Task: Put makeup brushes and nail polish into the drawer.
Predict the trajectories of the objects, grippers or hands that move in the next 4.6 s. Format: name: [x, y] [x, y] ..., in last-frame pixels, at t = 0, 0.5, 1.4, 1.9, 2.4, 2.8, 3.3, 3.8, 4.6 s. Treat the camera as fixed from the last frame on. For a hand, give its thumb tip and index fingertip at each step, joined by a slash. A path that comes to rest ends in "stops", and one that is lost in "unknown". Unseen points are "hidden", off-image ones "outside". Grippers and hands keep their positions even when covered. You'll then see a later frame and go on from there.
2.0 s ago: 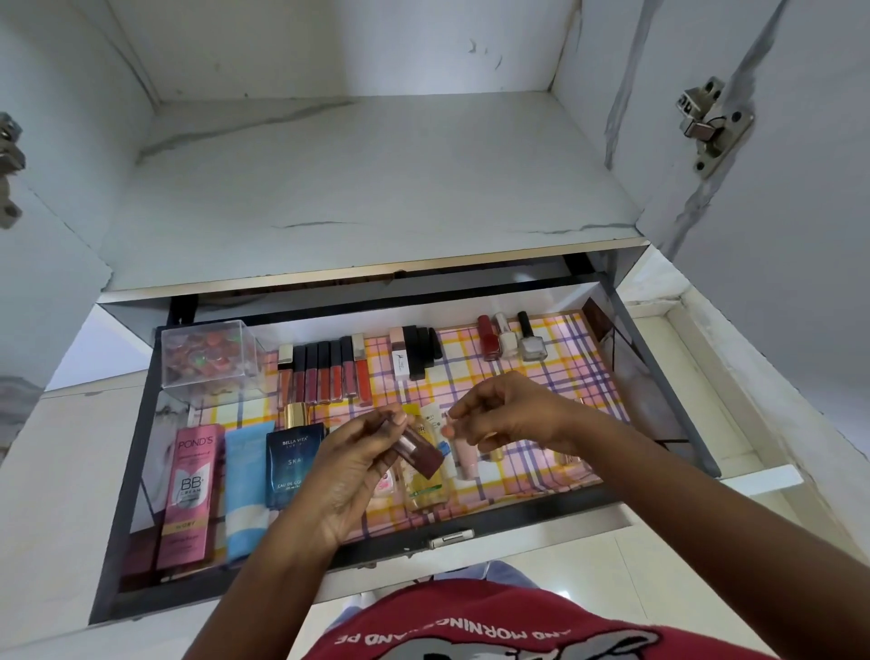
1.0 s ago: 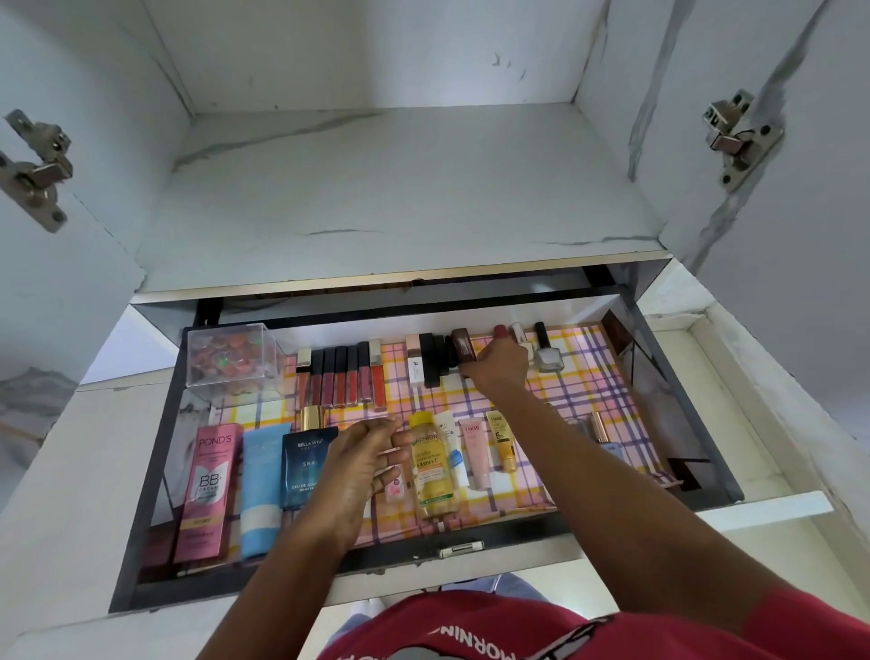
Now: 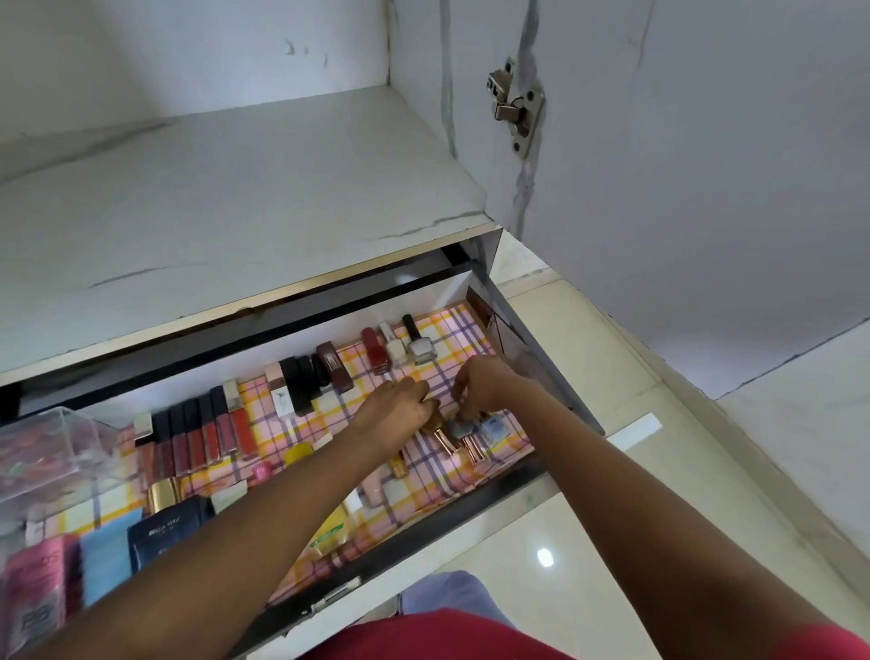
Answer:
grey nail polish with copper cap: [466, 434] [461, 420] [433, 336] stops
brown nail polish with copper cap: [436, 426] [407, 403] [328, 401] [365, 389] [461, 323] [459, 325] [446, 328] stops
light blue nail polish with copper cap: [492, 427] [492, 427] [492, 427] [492, 427] [492, 427] [492, 427] [497, 427] [464, 318] [465, 314]
left hand: [413, 405]/[429, 391] [394, 422]/[394, 406] [350, 417]/[343, 408] [382, 385]/[378, 389] [345, 377]/[369, 392] [325, 428]/[343, 434] [336, 425]/[354, 432] [345, 435]/[360, 444] [338, 438]/[348, 445]
right hand: [460, 419]/[456, 397] [454, 417]/[451, 398] [443, 340]/[453, 340] [403, 404]/[397, 385] [456, 339]/[463, 344] [453, 334]/[463, 343] [474, 423]/[489, 397] [455, 319]/[470, 324] [470, 321]/[473, 328]

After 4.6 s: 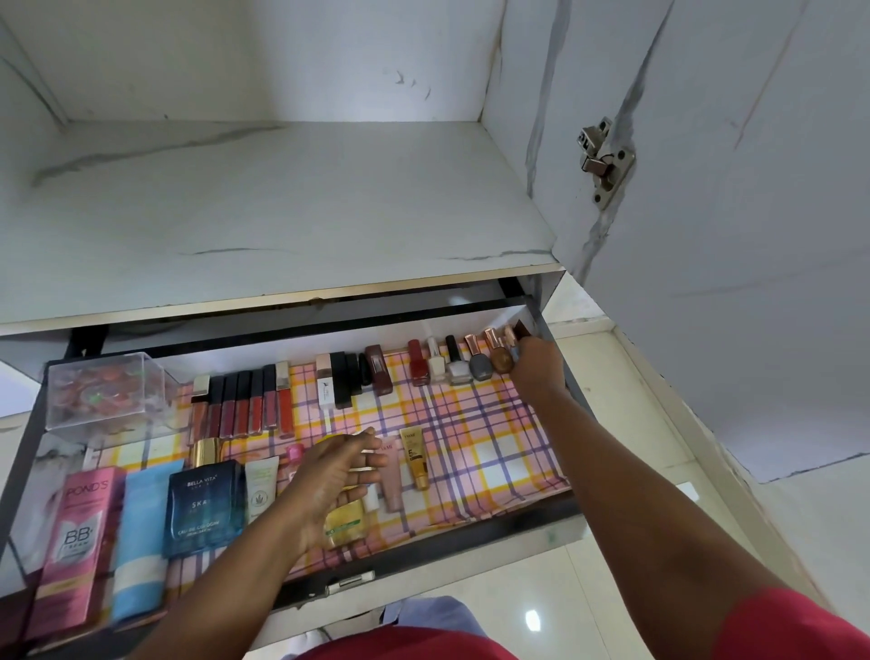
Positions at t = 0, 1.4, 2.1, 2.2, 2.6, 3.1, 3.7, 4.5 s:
light blue nail polish with copper cap: [514, 344] [508, 390] hidden hidden hidden hidden hidden hidden
white drawer with plaid liner: [299, 449] [316, 472] [326, 338] [327, 331] [327, 329] [181, 584] stops
right marble-patterned wardrobe door: [754, 245] [754, 245] [754, 245] [754, 245] [754, 245] [754, 245] outside outside
left hand: [375, 435]/[381, 444] [230, 554]/[230, 510] [217, 357]/[221, 301] [221, 338]/[228, 293] [230, 334]/[233, 286] unknown
right hand: [516, 352]/[518, 360] [429, 501]/[424, 452] [400, 367]/[400, 302] [402, 348]/[398, 290] [394, 336]/[393, 285] unknown

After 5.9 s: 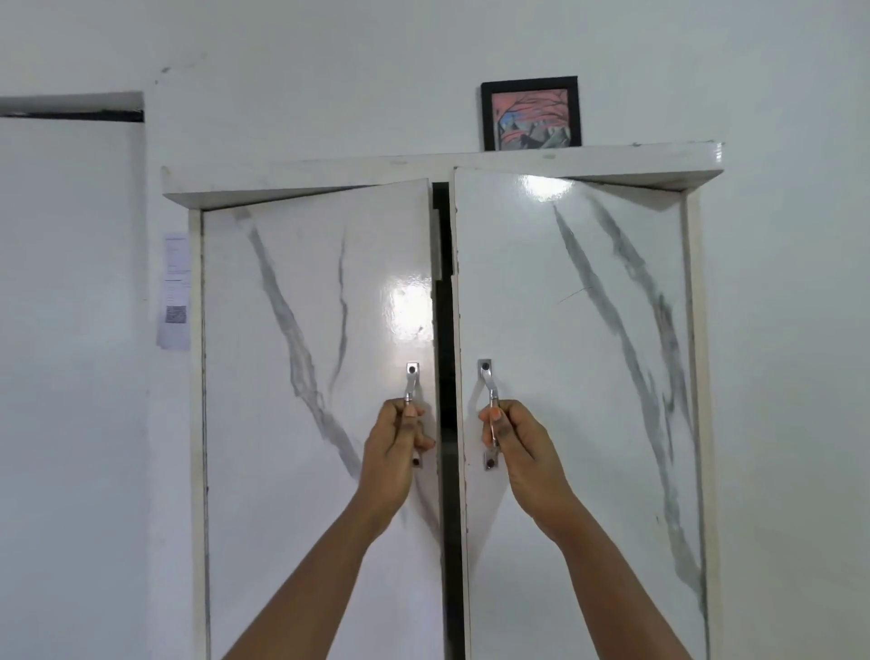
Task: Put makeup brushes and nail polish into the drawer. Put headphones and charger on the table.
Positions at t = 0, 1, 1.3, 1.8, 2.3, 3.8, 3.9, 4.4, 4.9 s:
left marble-patterned wardrobe door: [324, 435] [341, 430] [341, 430] hidden hidden hidden hidden hidden hidden
right marble-patterned wardrobe door: [582, 429] [586, 400] [586, 400] hidden hidden hidden hidden hidden hidden
left hand: [408, 406]/[424, 416] [371, 434]/[378, 427] outside unknown
right hand: [495, 411]/[477, 424] [463, 443]/[453, 445] [159, 612]/[134, 625] unknown

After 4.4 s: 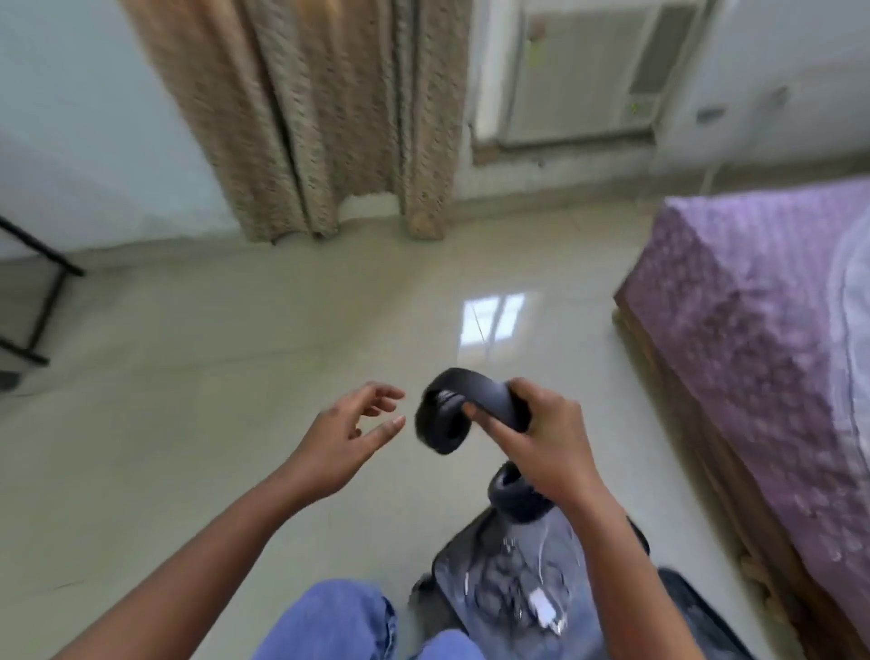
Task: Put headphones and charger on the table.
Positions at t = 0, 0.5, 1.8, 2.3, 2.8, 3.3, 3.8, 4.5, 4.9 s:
black headphones: [483, 435] outside outside outside outside stops
left hand: [401, 412]/[404, 394] outside outside outside outside outside outside [238, 332]/[238, 349] [478, 386]/[471, 400]
right hand: [470, 404]/[498, 416] outside outside outside outside outside outside [178, 565]/[185, 539] [446, 630]/[448, 611]

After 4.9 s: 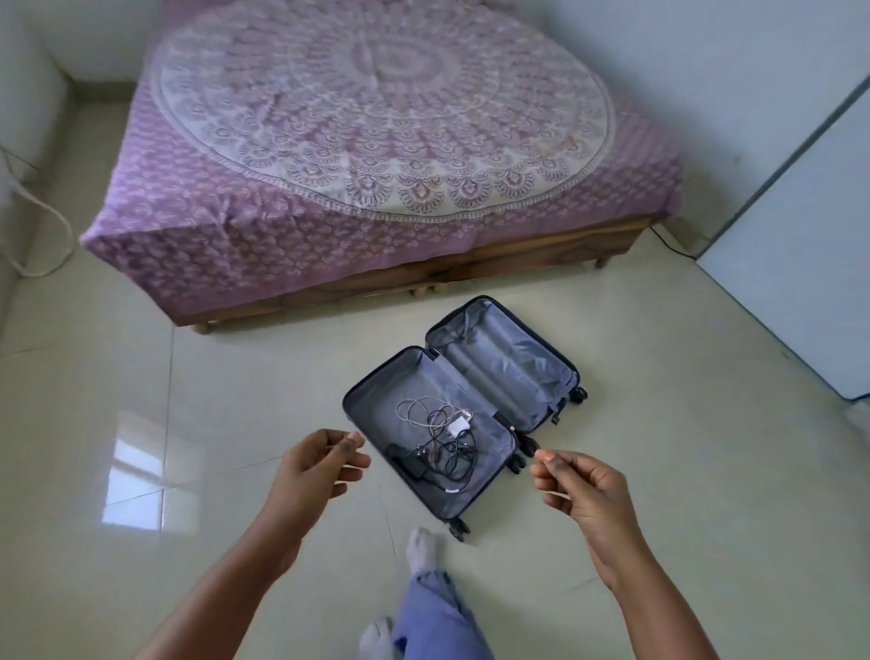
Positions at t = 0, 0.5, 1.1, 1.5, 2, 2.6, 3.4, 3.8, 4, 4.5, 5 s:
white charger with cable: [458, 426] [458, 426] [455, 422] [431, 336] [283, 360] hidden hidden hidden hidden hidden hidden
left hand: [360, 427]/[368, 437] [417, 351]/[418, 360] [389, 408]/[393, 409] [388, 335]/[394, 344] [294, 389]/[266, 383] unknown
right hand: [543, 450]/[532, 449] [469, 389]/[471, 396] [447, 428]/[456, 415] [422, 337]/[423, 327] [303, 420]/[206, 355] unknown

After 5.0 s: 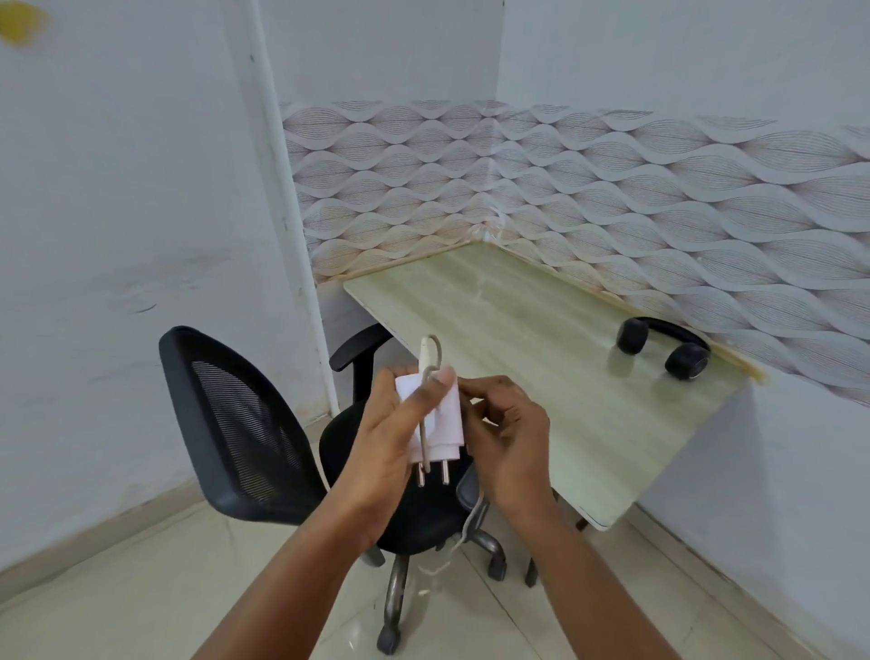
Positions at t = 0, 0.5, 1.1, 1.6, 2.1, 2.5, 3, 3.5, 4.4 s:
white charger with cable: [430, 416] [385, 371] [446, 451] [397, 376] [430, 444] [416, 444] [395, 387] [431, 463] [379, 405]
left hand: [435, 363]/[439, 374] [378, 325]/[368, 334] [461, 419]/[469, 411] [383, 345]/[379, 343] [458, 400]/[442, 407] [436, 428]/[443, 407] [387, 353]/[391, 355] [461, 432]/[449, 428] [399, 379]/[366, 370]
right hand: [451, 397]/[443, 377] [426, 443]/[410, 417] [482, 384]/[484, 369] [433, 438]/[422, 433] [455, 431]/[458, 421] [504, 406]/[500, 386] [431, 446]/[421, 459] [458, 434]/[462, 424] [428, 499]/[441, 499]

